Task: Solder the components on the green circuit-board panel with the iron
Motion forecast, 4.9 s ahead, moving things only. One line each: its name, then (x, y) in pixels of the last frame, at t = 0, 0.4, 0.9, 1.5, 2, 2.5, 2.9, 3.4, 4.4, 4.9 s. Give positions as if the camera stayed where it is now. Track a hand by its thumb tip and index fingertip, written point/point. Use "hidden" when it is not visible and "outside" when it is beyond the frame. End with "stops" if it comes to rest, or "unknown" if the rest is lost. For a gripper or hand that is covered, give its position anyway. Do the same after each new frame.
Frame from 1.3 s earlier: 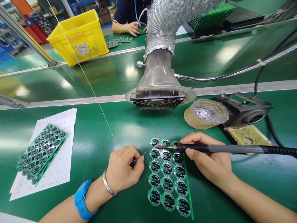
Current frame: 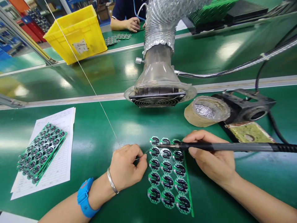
black and grey soldering iron: (225, 147) (224, 146) (231, 147) (226, 147) (239, 149) (240, 144) (238, 146) (243, 146) stops
thin silver solder wire: (100, 103) (103, 103) (101, 103) (100, 102) (98, 102) (98, 101) (102, 101) (106, 100) (105, 100) (108, 100)
left hand: (143, 154)/(140, 161) (146, 154)/(142, 160) (146, 155)/(143, 160) (147, 154)/(145, 159) (149, 159)/(147, 161) (155, 158)/(152, 166) (156, 159)/(153, 167) (158, 159)/(156, 166) (158, 159)/(157, 166) (160, 158)/(158, 164)
right hand: (188, 146)/(185, 143) (187, 146)/(183, 143) (195, 146)/(192, 142) (188, 146)/(184, 144) (200, 147)/(197, 142) (201, 145)/(198, 140) (198, 146)/(195, 143) (203, 146)/(199, 143) stops

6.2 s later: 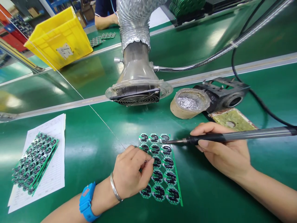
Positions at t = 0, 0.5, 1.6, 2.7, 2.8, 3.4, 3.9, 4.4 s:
black and grey soldering iron: (231, 137) (232, 134) (235, 134) (236, 135) (239, 135) (212, 198) (211, 164) (206, 160)
thin silver solder wire: (90, 105) (95, 103) (100, 102) (105, 101) (106, 102) (85, 105) (61, 115) (69, 115)
left hand: (151, 159)/(150, 165) (154, 154)/(154, 158) (159, 152)/(157, 157) (164, 150)/(162, 154) (165, 150)/(163, 154) (168, 191)/(166, 188) (128, 187)/(128, 194) (118, 186)/(117, 195)
right hand: (197, 139)/(193, 134) (197, 137)/(194, 134) (200, 139)/(197, 135) (201, 139)/(198, 136) (204, 139)/(201, 136) (182, 177)/(172, 177) (176, 157)/(172, 151) (169, 157)/(165, 155)

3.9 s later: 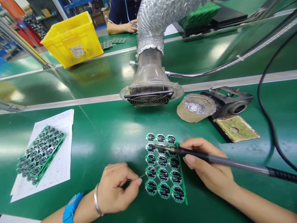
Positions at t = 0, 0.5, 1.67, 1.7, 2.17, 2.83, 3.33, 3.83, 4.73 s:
black and grey soldering iron: (220, 160) (216, 157) (213, 156) (213, 156) (215, 156) (217, 157) (215, 157) (225, 154) (221, 159)
thin silver solder wire: (80, 107) (87, 107) (87, 110) (87, 110) (89, 110) (88, 110) (89, 111) (105, 110) (101, 112)
left hand: (139, 180)/(138, 186) (129, 178)/(128, 186) (132, 175)/(131, 182) (132, 175)/(131, 182) (133, 176)/(133, 183) (134, 175)/(133, 182) (136, 174)/(135, 181) (152, 185)/(149, 195) (145, 180)/(145, 188)
right hand: (186, 154)/(182, 148) (178, 154)/(175, 152) (179, 153)/(176, 152) (179, 153)/(176, 152) (181, 153)/(178, 152) (183, 154)/(179, 152) (182, 154)/(179, 152) (189, 152)/(185, 150) (186, 155)/(182, 153)

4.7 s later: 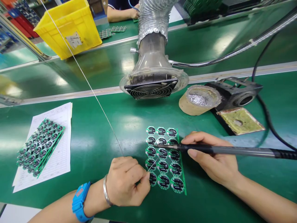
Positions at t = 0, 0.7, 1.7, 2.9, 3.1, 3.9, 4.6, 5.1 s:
black and grey soldering iron: (225, 150) (222, 150) (231, 149) (240, 150) (239, 150) (243, 150) stops
left hand: (145, 171)/(144, 180) (139, 167)/(138, 176) (142, 168)/(142, 175) (150, 165)/(150, 172) (151, 164)/(150, 172) (155, 163)/(152, 170) stops
right hand: (187, 147)/(183, 145) (185, 148)/(180, 145) (194, 147)/(191, 144) (199, 147)/(196, 145) (198, 147)/(195, 145) (201, 148)/(197, 146) stops

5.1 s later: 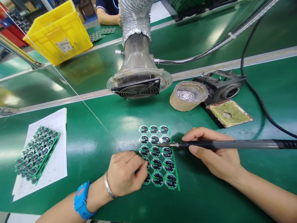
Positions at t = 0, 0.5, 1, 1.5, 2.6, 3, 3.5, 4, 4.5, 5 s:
black and grey soldering iron: (224, 144) (220, 146) (241, 143) (237, 141) (241, 141) (241, 141) (246, 142) (244, 142) (255, 141) (249, 142)
thin silver solder wire: (85, 104) (84, 105) (88, 105) (87, 101) (89, 102) (89, 101) (90, 100) (93, 101) (82, 105) (101, 100)
left hand: (144, 162)/(143, 167) (143, 161)/(142, 167) (153, 171)/(153, 174) (150, 165)/(151, 171) (154, 160)/(155, 164) (156, 159)/(156, 162) (158, 159)/(158, 162) (160, 157)/(159, 161) (176, 196)/(169, 167) (158, 161)/(162, 161)
right hand: (189, 144)/(185, 143) (186, 146)/(182, 144) (204, 144)/(199, 138) (198, 142)/(195, 140) (201, 143)/(197, 141) (201, 143)/(198, 141) (205, 143)/(201, 141) (204, 143)/(201, 142) (214, 140)/(209, 137) (207, 143)/(203, 141)

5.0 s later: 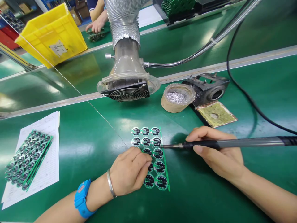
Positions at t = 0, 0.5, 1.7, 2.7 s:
black and grey soldering iron: (227, 143) (225, 144) (235, 144) (257, 143)
thin silver solder wire: (91, 104) (89, 104) (74, 108) (89, 98)
left hand: (147, 164)/(151, 163) (149, 161)/(153, 159) (163, 209)/(168, 199) (141, 158)/(141, 157)
right hand: (192, 144)/(188, 142) (191, 145)/(188, 144) (199, 140)/(197, 134) (215, 135)/(215, 127)

